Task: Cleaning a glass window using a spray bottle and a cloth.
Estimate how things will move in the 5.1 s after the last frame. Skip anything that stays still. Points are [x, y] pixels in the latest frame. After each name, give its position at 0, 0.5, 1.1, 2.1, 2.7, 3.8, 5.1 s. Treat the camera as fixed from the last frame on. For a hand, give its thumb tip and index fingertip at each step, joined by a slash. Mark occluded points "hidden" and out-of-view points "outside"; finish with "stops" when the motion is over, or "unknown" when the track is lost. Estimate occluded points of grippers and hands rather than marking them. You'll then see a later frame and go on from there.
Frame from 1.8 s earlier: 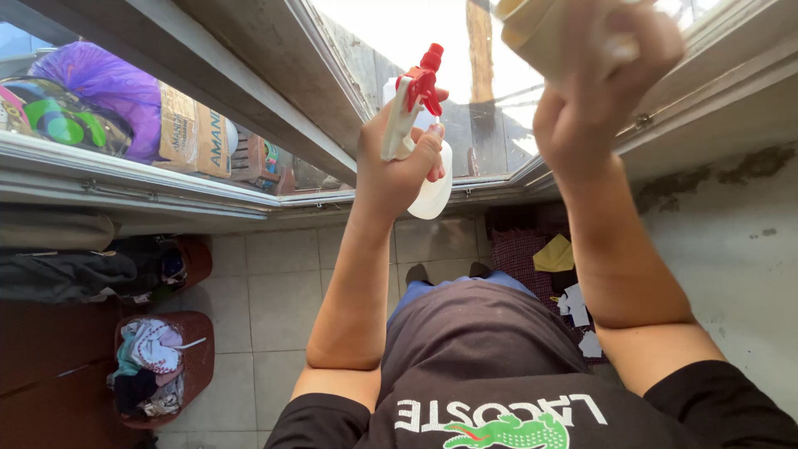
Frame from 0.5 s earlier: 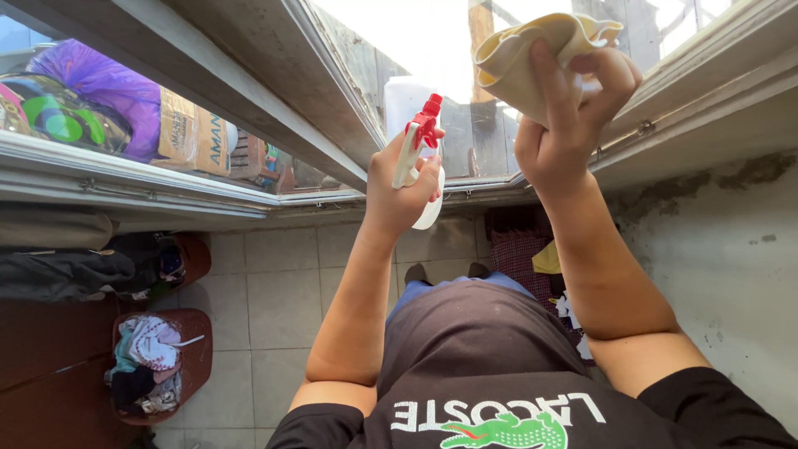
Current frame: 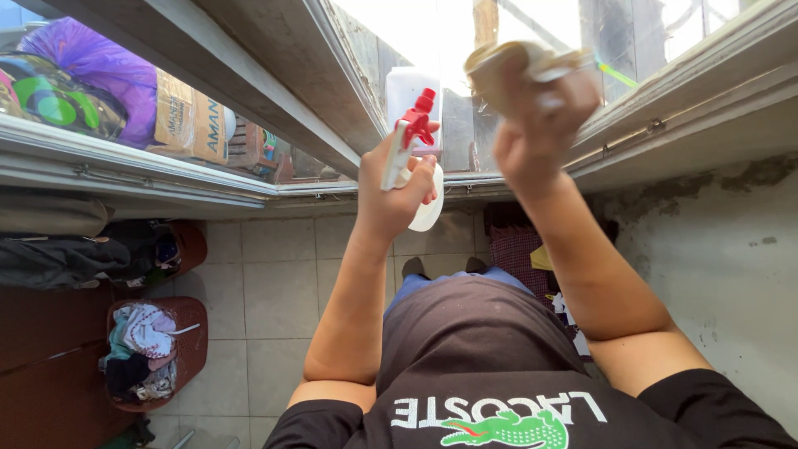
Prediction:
white spray bottle with red nozzle: [415, 161] [406, 160] [404, 167] [400, 168] [401, 168] [387, 177] [386, 180]
pale yellow cloth: [517, 75] [461, 132] [526, 83] [503, 105] [464, 123] [441, 115] [443, 141]
left hand: [428, 166]/[434, 128] [424, 157]/[432, 147] [414, 174]/[419, 137] [412, 174]/[412, 135] [411, 175]/[411, 134] [399, 183]/[402, 144] [399, 184]/[396, 147]
right hand: [523, 112]/[518, 76] [465, 145]/[436, 138] [541, 102]/[525, 81] [511, 120]/[494, 109] [468, 130]/[436, 122] [413, 124]/[400, 119] [415, 156]/[405, 142]

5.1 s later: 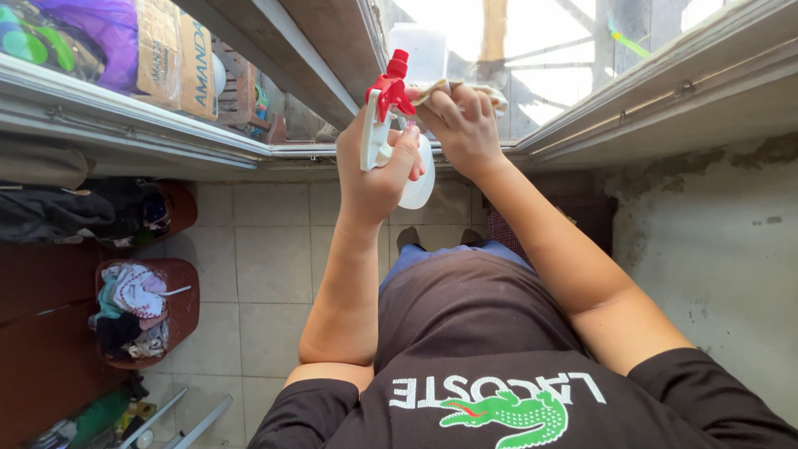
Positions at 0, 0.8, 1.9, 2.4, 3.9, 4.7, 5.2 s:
white spray bottle with red nozzle: [399, 132] [410, 131] [425, 148] [444, 148] [426, 140] stops
pale yellow cloth: [456, 99] [549, 24] [653, 40] [605, 37] [494, 114] [599, 47] [497, 109]
left hand: [412, 138]/[412, 95] [421, 139]/[420, 93] [443, 150]/[455, 120] [461, 157]/[477, 134] [438, 151]/[453, 113] stops
right hand: [426, 115]/[417, 98] [554, 55]/outside [638, 67]/[677, 30] [602, 71]/[614, 33] [490, 120]/[479, 117] [610, 68]/[612, 44] [500, 116]/[494, 117]

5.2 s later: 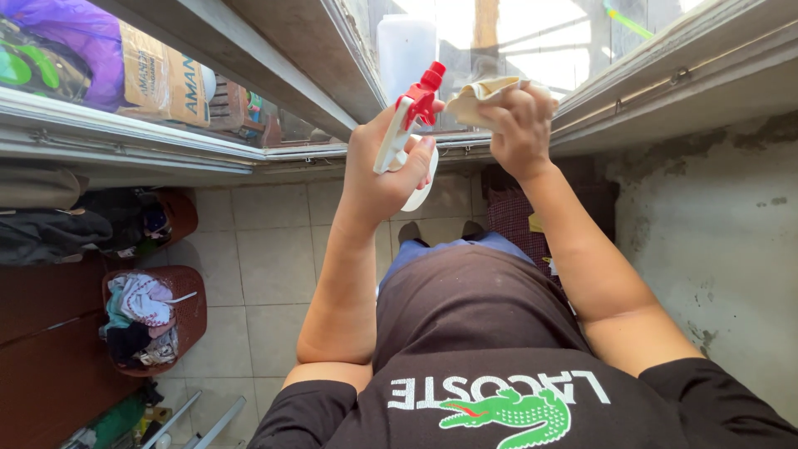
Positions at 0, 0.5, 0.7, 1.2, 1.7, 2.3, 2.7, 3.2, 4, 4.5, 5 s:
white spray bottle with red nozzle: [413, 137] [442, 154] [442, 146] [426, 136] [418, 135] stops
pale yellow cloth: [486, 100] [663, 28] [645, 14] [510, 81] [560, 78] [493, 85] [482, 109] [502, 84] [481, 113] [516, 80] [488, 105]
left hand: [426, 149]/[440, 112] [458, 160]/[473, 150] [455, 158]/[469, 142] [437, 144]/[452, 106] [430, 144]/[444, 106] [419, 148]/[433, 108] [422, 141]/[437, 111] [426, 140]/[441, 109] [429, 141]/[441, 114] [423, 142]/[431, 108] [420, 144]/[427, 115]
right hand: [490, 107]/[483, 109] [648, 73]/[664, 65] [638, 40]/[663, 18] [514, 87]/[502, 87] [568, 90]/[594, 89] [504, 91]/[495, 72] [492, 117]/[471, 103] [519, 102]/[508, 76] [492, 124]/[467, 115] [528, 100]/[519, 86] [495, 110]/[476, 102]

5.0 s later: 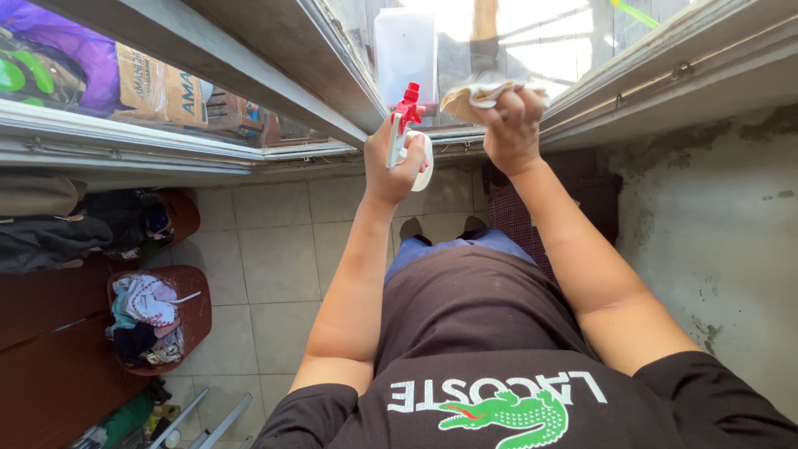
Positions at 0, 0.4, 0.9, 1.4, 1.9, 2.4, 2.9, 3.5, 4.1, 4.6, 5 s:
white spray bottle with red nozzle: [410, 137] [412, 139] [411, 142] [414, 151] [414, 146] [409, 148] [406, 148] [403, 139] [397, 137] [395, 140] [394, 133]
pale yellow cloth: [486, 101] [483, 112] [489, 96] [496, 94] [464, 98] [461, 120] [461, 97] [453, 117] [448, 109] [448, 111] [458, 123]
left hand: [416, 143]/[422, 114] [420, 142]/[427, 116] [417, 145]/[423, 118] [419, 153]/[428, 137] [420, 150]/[425, 126] [414, 151]/[418, 129] [410, 153]/[414, 125] [409, 143]/[412, 117] [403, 142]/[405, 114] stops
right hand: [493, 105]/[474, 98] [500, 121]/[478, 118] [503, 116]/[496, 104] [509, 114]/[504, 100] [468, 110]/[461, 99] [443, 135]/[436, 121] [475, 114]/[462, 104] [448, 128]/[437, 118] [460, 124]/[449, 120] [443, 123]/[431, 115] [452, 133]/[443, 130]

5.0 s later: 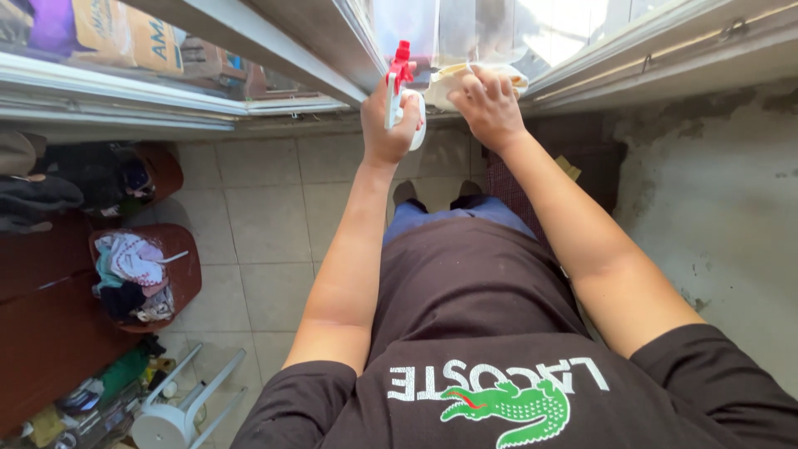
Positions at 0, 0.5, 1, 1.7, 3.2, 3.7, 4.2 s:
white spray bottle with red nozzle: [404, 96] [403, 90] [405, 97] [405, 96] [403, 95] [402, 96] [419, 103]
pale yellow cloth: [471, 85] [492, 38] [477, 68] [471, 49] [472, 64] [482, 80] [485, 59]
left hand: [411, 100]/[415, 68] [411, 97]/[413, 61] [411, 104]/[414, 70] [412, 104]/[416, 70] [410, 103]/[413, 68] [408, 106]/[412, 70] [424, 108]/[432, 85]
right hand: [464, 96]/[455, 92] [495, 46]/[484, 48] [460, 82]/[450, 70] [459, 57]/[452, 50] [463, 75]/[456, 67] [470, 93]/[462, 89] [493, 78]/[482, 75]

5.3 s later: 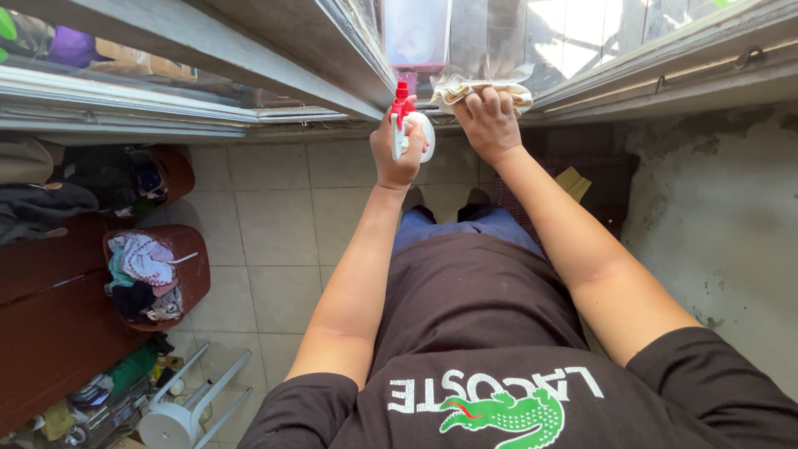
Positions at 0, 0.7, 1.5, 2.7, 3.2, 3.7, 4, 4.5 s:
white spray bottle with red nozzle: [409, 123] [409, 127] [405, 128] [452, 136] [451, 128] [441, 123] stops
pale yellow cloth: [480, 94] [453, 78] [466, 98] [508, 114] [520, 115] [523, 79] [509, 97] [513, 80]
left hand: [415, 130]/[415, 100] [419, 126]/[411, 103] [416, 128]/[412, 103] [456, 149]/[465, 128] [455, 142]/[461, 126] [447, 136]/[455, 113] stops
right hand: [462, 108]/[455, 90] [432, 92]/[425, 85] [445, 113]/[438, 109] [521, 128]/[512, 101] [520, 123]/[542, 103] [515, 97]/[509, 84] [512, 112]/[499, 103] [518, 103]/[499, 98]

